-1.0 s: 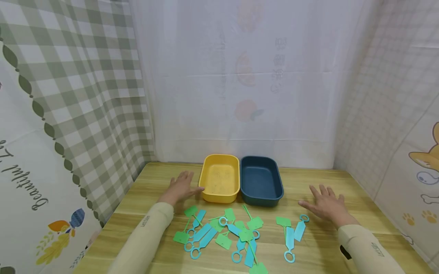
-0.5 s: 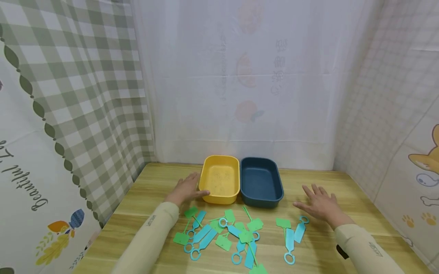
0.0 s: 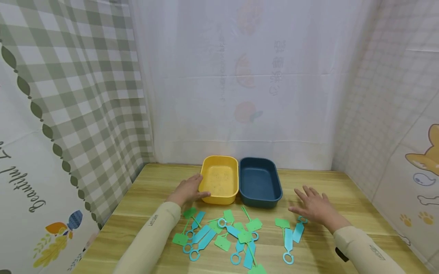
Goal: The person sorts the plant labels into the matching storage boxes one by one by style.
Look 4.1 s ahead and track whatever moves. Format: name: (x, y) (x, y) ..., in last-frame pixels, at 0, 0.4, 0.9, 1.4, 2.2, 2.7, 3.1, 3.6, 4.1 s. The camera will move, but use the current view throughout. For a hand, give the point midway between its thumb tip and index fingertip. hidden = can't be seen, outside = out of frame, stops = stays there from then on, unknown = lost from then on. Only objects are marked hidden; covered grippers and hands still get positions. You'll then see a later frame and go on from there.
blue ring-ended plant label: (298, 231) (298, 231) (298, 231) (298, 231) (298, 233) (302, 227) (294, 208) (277, 184) (271, 176)
right hand: (298, 201) (298, 208) (306, 219) (306, 225) (306, 233) (311, 229) (303, 214) (286, 192) (276, 183)

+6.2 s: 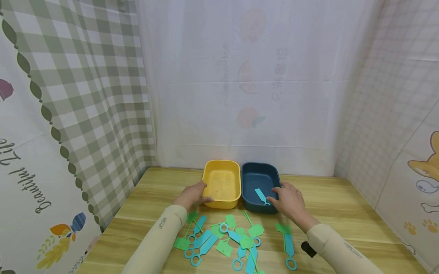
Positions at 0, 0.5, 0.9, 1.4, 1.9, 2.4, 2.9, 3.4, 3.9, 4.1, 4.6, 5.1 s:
green T-shaped plant label: (247, 243) (247, 243) (247, 243) (247, 243) (248, 241) (244, 241) (243, 232) (242, 220) (240, 208) (238, 202) (238, 190) (237, 184)
right hand: (275, 197) (259, 215) (257, 238) (262, 262) (264, 262) (267, 251) (264, 242) (262, 230) (258, 218) (257, 212) (254, 200) (253, 195)

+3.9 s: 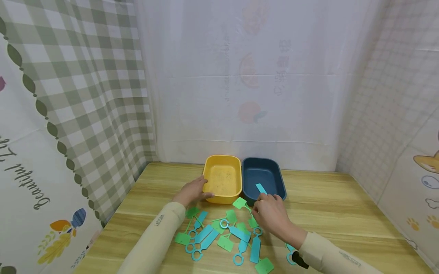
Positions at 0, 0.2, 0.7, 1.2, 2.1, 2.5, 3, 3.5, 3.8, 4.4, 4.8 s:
green T-shaped plant label: (241, 204) (239, 198) (239, 186) (238, 180) (225, 178) (225, 186) stops
right hand: (260, 214) (259, 209) (255, 196) (254, 191) (239, 188) (246, 185) (254, 189) (263, 193) (271, 200) (282, 213) (288, 226)

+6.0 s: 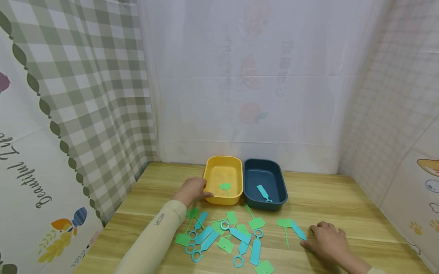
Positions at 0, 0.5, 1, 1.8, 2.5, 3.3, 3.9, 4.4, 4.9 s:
blue ring-ended plant label: (300, 232) (301, 225) (300, 224) (302, 222) (303, 214) (303, 209) (306, 202) (300, 186) (281, 177)
right hand: (311, 239) (316, 232) (310, 230) (314, 230) (314, 223) (315, 219) (319, 213) (312, 198) (291, 189)

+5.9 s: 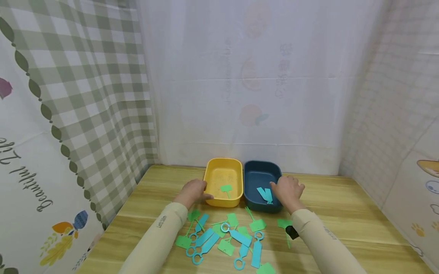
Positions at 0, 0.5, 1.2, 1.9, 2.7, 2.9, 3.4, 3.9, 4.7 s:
right hand: (282, 189) (287, 194) (304, 198) (295, 225) (290, 230) (290, 230) (293, 230) (292, 230) (288, 230)

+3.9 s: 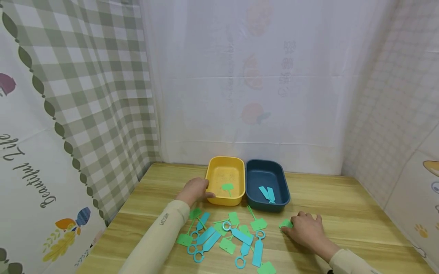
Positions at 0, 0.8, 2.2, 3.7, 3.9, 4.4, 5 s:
green T-shaped plant label: (286, 224) (282, 223) (254, 195) (228, 176) (229, 182) (223, 187) (223, 187)
right hand: (294, 229) (290, 229) (260, 200) (233, 179) (234, 181) (240, 183) (243, 193)

